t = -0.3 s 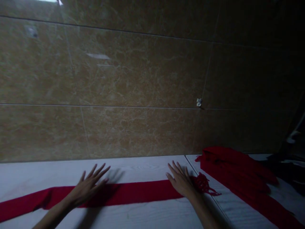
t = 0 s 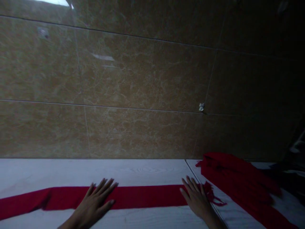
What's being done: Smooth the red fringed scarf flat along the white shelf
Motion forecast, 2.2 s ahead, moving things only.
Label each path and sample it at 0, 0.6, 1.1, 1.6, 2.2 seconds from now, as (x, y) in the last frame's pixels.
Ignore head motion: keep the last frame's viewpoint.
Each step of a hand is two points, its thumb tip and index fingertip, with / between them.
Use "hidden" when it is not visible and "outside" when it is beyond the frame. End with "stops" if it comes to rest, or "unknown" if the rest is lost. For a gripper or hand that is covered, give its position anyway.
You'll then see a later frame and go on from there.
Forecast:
right hand: (182, 192)/(182, 180) (201, 208)/(206, 226) unknown

